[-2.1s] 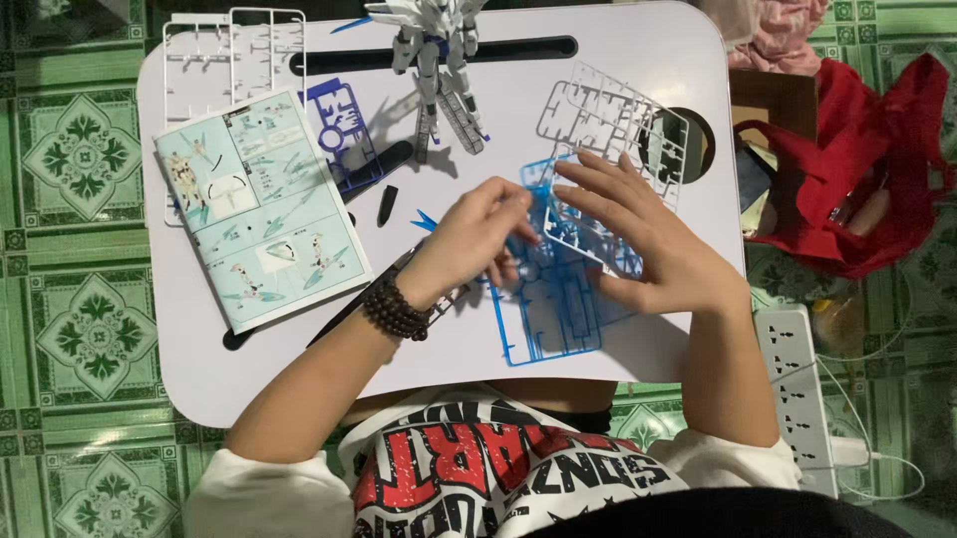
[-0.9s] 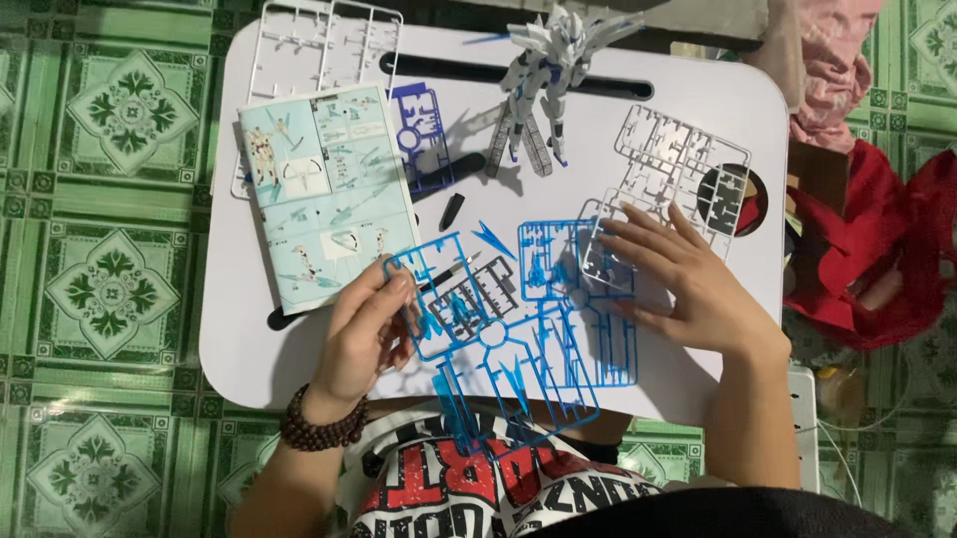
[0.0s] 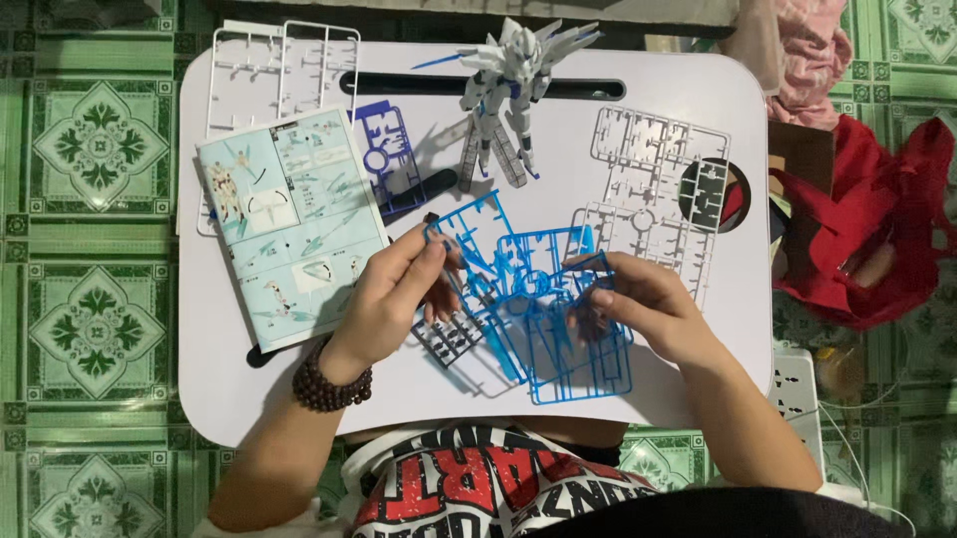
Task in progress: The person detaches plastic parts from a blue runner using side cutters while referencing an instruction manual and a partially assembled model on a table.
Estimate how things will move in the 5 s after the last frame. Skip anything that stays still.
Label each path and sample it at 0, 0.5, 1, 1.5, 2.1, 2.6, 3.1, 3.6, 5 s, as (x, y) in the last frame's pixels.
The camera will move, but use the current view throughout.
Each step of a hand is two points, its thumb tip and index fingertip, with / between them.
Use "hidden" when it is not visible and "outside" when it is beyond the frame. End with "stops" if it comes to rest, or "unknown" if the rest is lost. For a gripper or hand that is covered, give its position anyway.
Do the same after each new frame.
large translucent blue runner: (519, 303) (520, 291) (502, 299) (598, 294) (664, 245) (660, 264) (659, 257) (672, 254) (697, 224)
instruction manual: (295, 229) (295, 229) (295, 229) (295, 229) (295, 229) (295, 229) (295, 229) (295, 229) (289, 140)
left hand: (434, 244)/(461, 268) (466, 272)/(469, 275) (435, 273)/(458, 267) (509, 337)/(543, 327) (405, 330)/(402, 310) (444, 293)/(427, 289) (420, 240)/(408, 228) (435, 246)/(419, 240) (203, 158)/(206, 151)
right hand: (592, 298)/(565, 268) (600, 292)/(571, 263) (642, 275)/(590, 252) (613, 342)/(558, 286) (645, 272)/(606, 232) (651, 291)/(604, 246) (632, 302)/(620, 232) (628, 286)/(629, 230) (649, 257)/(663, 202)

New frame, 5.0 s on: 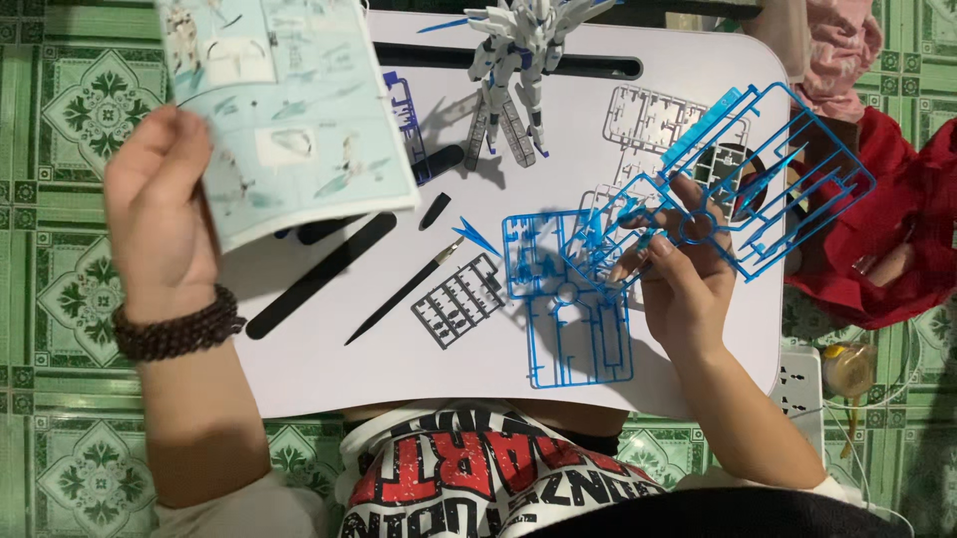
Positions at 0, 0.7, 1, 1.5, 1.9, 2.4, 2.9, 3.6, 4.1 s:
large translucent blue runner: (710, 209) (728, 208) (725, 205) (717, 199) (728, 202) (711, 207) (740, 197) (675, 210) (626, 228)
large white runner: (287, 72) (287, 72) (287, 72) (287, 72) (247, 156) (201, 198) (266, 178) stops
instruction manual: (292, 105) (410, 184) stops
blue-handled side cutters: hidden (274, 171) (277, 176) (283, 173) (227, 204) (198, 183) (192, 159) (468, 226) (461, 260)
left hand: (202, 120)/(206, 113) (300, 199)/(262, 141) (290, 206)/(258, 135) (307, 228)/(272, 135) (229, 281)/(167, 178) (182, 221)/(174, 177) (176, 244)/(204, 142) (494, 275)/(510, 246) (516, 296)/(511, 276)
right hand: (658, 242)/(676, 185) (672, 237)/(692, 179) (666, 236)/(689, 182) (663, 230)/(684, 176) (659, 239)/(680, 184) (656, 251)/(671, 192) (662, 239)/(677, 179) (626, 257)/(618, 212) (588, 286)/(575, 220)

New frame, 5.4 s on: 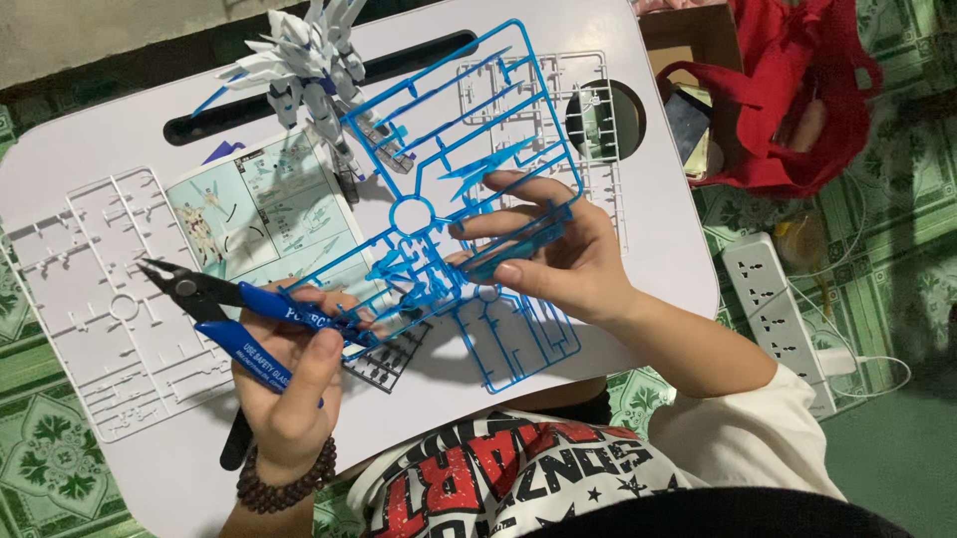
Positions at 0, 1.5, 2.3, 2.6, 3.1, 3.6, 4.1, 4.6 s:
large translucent blue runner: (419, 212) (452, 211) (444, 195) (442, 200) (450, 203) (446, 202) (460, 159) (458, 156)
blue-handled side cutters: (232, 314) (295, 334) (403, 338) (405, 339) (432, 359) (443, 362) (394, 331) (391, 299)
left hand: (331, 338)/(304, 290) (384, 359)/(356, 311) (400, 363)/(422, 330) (403, 362)/(427, 333) (388, 364)/(458, 333) (445, 440)/(459, 344) (427, 376)/(415, 335) (408, 335)/(419, 303)
right hand: (504, 277)/(499, 182) (500, 289)/(489, 186) (503, 272)/(503, 182) (496, 276)/(496, 183) (506, 265)/(509, 179) (502, 268)/(525, 182) (512, 204)/(533, 120) (515, 204)/(531, 121)

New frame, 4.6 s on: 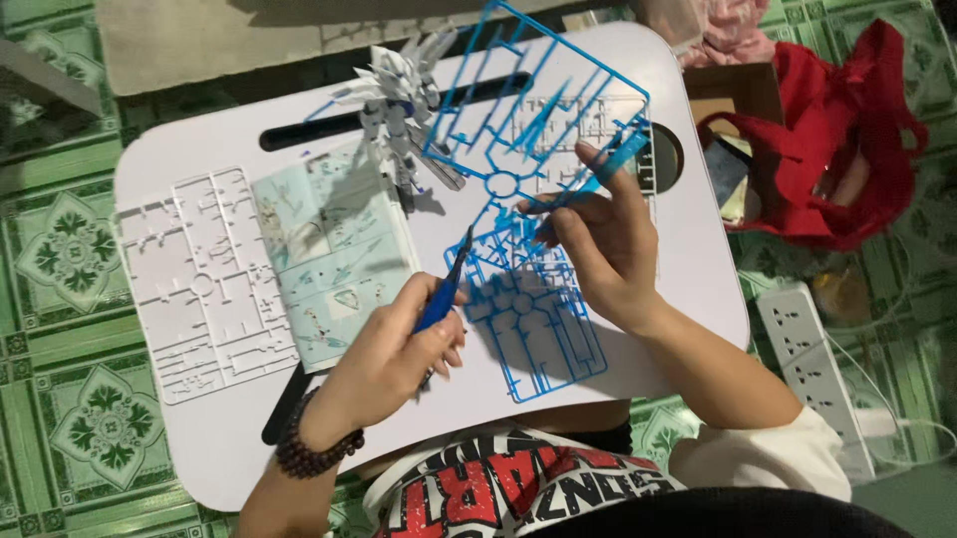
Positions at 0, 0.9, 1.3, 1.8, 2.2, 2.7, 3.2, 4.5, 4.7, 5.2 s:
large translucent blue runner: (516, 172) (472, 214) (470, 220) (470, 219) (471, 215) (504, 178) (548, 176) (541, 192) (542, 194) (561, 205)
blue-handled side cutters: (443, 293) (461, 297) (459, 300) (458, 300) (459, 302) (482, 304) (476, 317) (486, 277) (493, 274) (452, 300)
left hand: (456, 324)/(465, 301) (464, 314)/(474, 302) (467, 313)/(480, 299) (466, 308)/(478, 296) (464, 309)/(475, 300) (475, 325)/(497, 321) (486, 346)/(460, 291) (452, 303)/(464, 265) (452, 307)/(474, 271) (446, 295)/(394, 331)
right hand: (562, 217)/(583, 145) (532, 240)/(529, 180) (532, 245)/(529, 190) (528, 241)/(527, 187) (528, 240)/(531, 181) (544, 220)/(549, 169) (540, 239)/(572, 208) (548, 256)/(567, 216) (546, 256)/(567, 217) (544, 290)/(573, 243)

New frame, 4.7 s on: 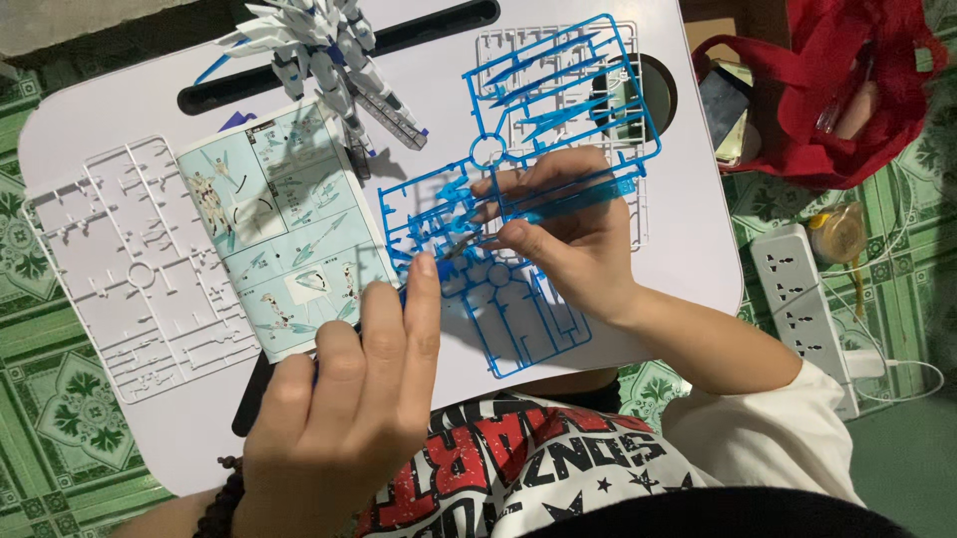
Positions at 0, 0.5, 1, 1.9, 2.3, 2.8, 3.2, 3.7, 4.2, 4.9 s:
large translucent blue runner: (501, 155) (525, 168) (557, 188) (565, 200) (557, 192) (556, 183) (553, 187) (529, 157) (543, 174) (514, 187)
blue-handled side cutters: (446, 259) (404, 286) (404, 315) (427, 294) (430, 295) (433, 301) (429, 311) (367, 351) (375, 370) (426, 383)
left hand: (399, 301)/(422, 257) (397, 282)/(337, 329) (407, 354)/(401, 274) (428, 331)/(408, 265) (428, 327)/(405, 281) (430, 339)/(404, 286) (428, 346)/(407, 312) (375, 371)/(394, 316) (355, 366)/(432, 394) (414, 378)/(462, 394)
right hand: (509, 231)/(533, 182) (509, 271)/(540, 215) (497, 282)/(530, 245) (507, 284)/(488, 235) (486, 272)/(517, 243) (495, 286)/(532, 243) (505, 292)/(532, 250) (524, 238)/(559, 196) (524, 262)/(554, 222) (520, 252)/(557, 167)

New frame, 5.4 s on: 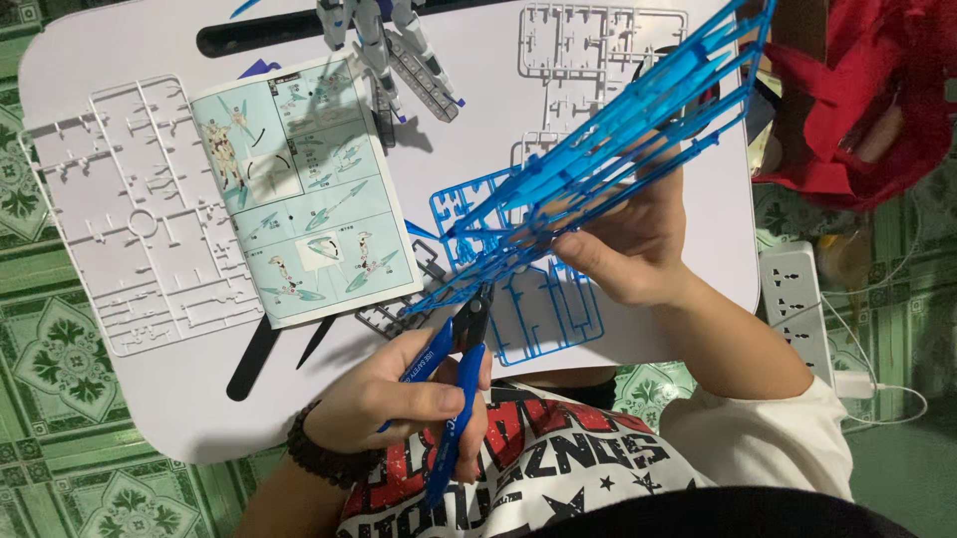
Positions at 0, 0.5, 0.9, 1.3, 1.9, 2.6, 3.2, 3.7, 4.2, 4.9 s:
large translucent blue runner: (583, 179) (587, 195) (574, 184) (564, 170) (516, 145) (545, 107) (590, 74) (645, 36) (630, 32) (628, 44)
blue-handled side cutters: (453, 362) (450, 350) (451, 341) (456, 334) (391, 295) (388, 265) (373, 207) (403, 194) (386, 174) (450, 279)
small translucent blue part: hidden hidden hidden hidden hidden (468, 249) (421, 189) hidden hidden (407, 158)
left hand: (461, 401)/(480, 379) (464, 377)/(477, 373) (468, 365)/(479, 365) (474, 357)/(483, 360) (447, 291)/(440, 272) (446, 267)/(444, 264) (399, 201)/(398, 197) (355, 205)/(370, 190) (378, 183)/(364, 171) (463, 270)/(445, 246)
right hand: (565, 243)/(633, 134) (559, 241)/(610, 157) (531, 260)/(601, 149) (532, 254)/(590, 142) (517, 244)/(561, 147) (587, 151)/(604, 108) (643, 109)/(660, 59) (672, 86)/(710, 45) (667, 77)/(688, 37) (656, 98)/(687, 64)

